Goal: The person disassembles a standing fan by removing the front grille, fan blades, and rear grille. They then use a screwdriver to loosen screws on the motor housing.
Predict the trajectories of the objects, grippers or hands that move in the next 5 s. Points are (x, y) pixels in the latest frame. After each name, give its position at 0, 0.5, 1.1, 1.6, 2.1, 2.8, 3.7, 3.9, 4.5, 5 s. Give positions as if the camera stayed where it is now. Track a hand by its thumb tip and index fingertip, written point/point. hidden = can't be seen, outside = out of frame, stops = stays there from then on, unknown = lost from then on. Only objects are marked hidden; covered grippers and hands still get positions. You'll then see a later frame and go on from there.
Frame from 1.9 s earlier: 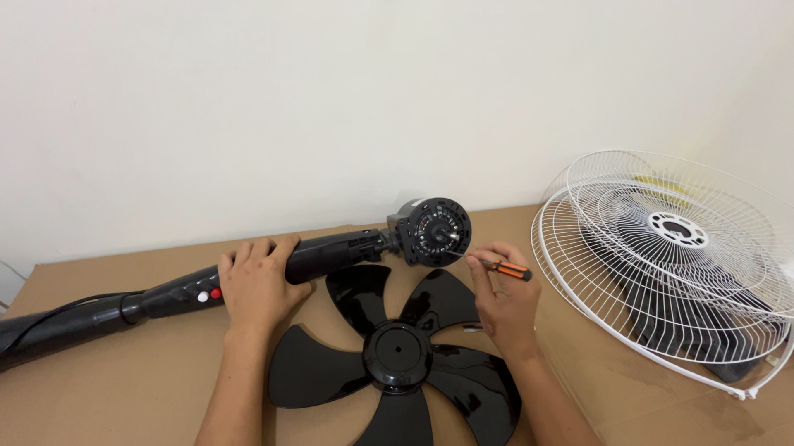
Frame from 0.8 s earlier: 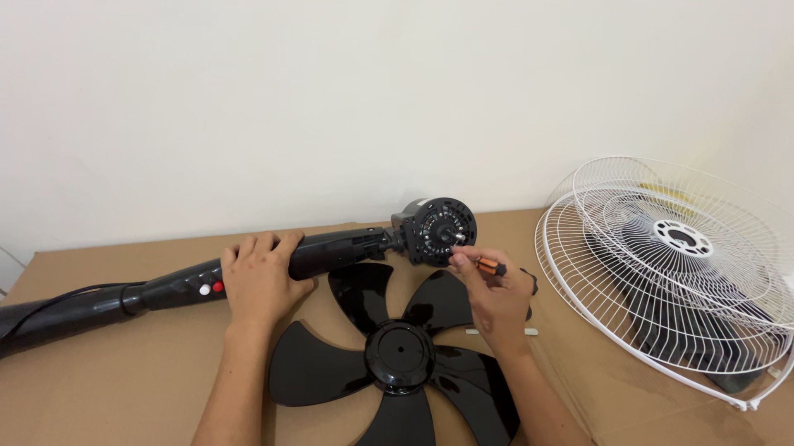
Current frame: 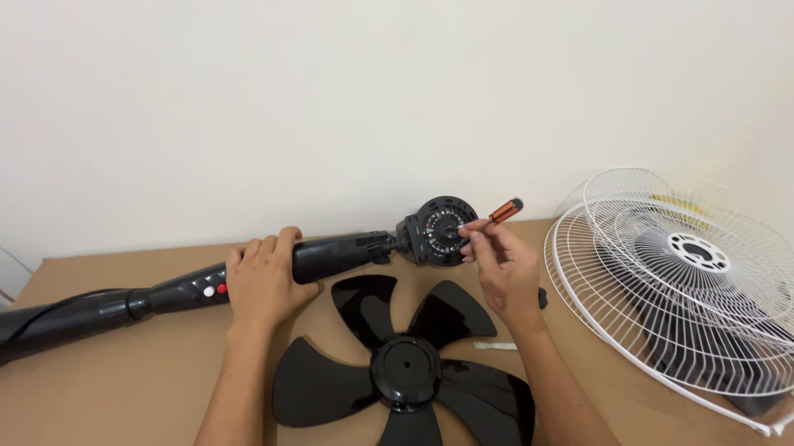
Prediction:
orange and black screwdriver: (491, 219) (481, 168) (485, 176) (481, 175) (493, 180) (497, 178) (494, 178) (494, 179) (489, 189) (477, 191)
right hand: (474, 234)/(468, 228) (470, 194)/(471, 186) (471, 197)/(465, 194) (466, 198)/(460, 188) (465, 201)/(470, 183) (473, 199)/(476, 178) (478, 204)/(536, 148) (473, 201)/(525, 144) (489, 188)/(499, 162) (473, 189)/(495, 168)

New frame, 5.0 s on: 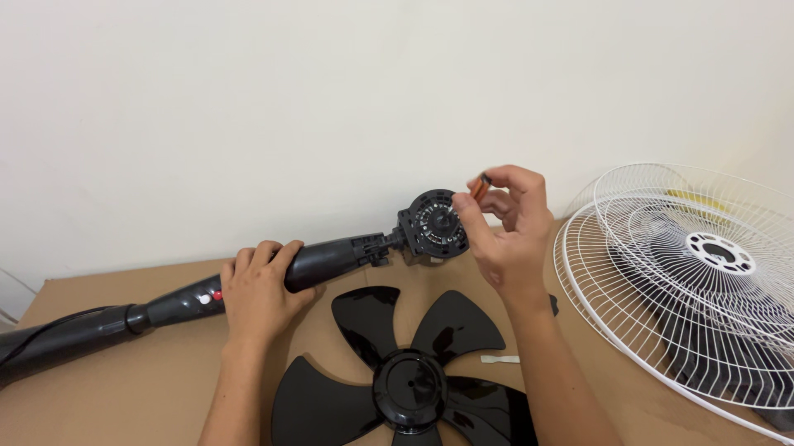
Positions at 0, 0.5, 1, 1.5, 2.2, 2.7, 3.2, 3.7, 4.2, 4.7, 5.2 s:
right hand: (468, 194)/(490, 171) (486, 186)/(492, 168) (485, 182)/(491, 161) (483, 183)/(493, 166) (474, 188)/(491, 168) (499, 185)/(494, 164) (487, 189)/(481, 164) (478, 191)/(484, 171) (476, 190)/(481, 171) (484, 188)/(485, 164) (493, 186)/(490, 162)

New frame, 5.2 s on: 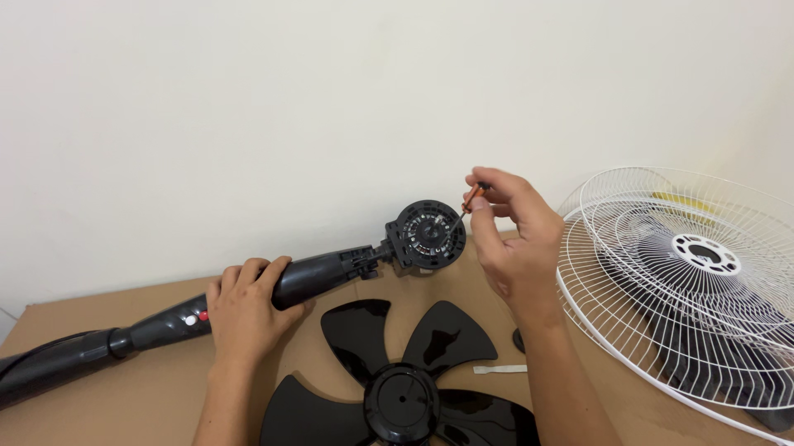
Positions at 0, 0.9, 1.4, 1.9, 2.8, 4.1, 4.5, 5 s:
orange and black screwdriver: (466, 208) (463, 209) (463, 211) (462, 210) (467, 211) (498, 198) (480, 200) (469, 197)
right hand: (476, 199)/(471, 175) (474, 200)/(472, 179) (472, 200)/(469, 180) (468, 198)/(471, 178) (466, 199)/(466, 183) (503, 185)/(517, 169) (476, 192)/(490, 168) (472, 187)/(475, 163)

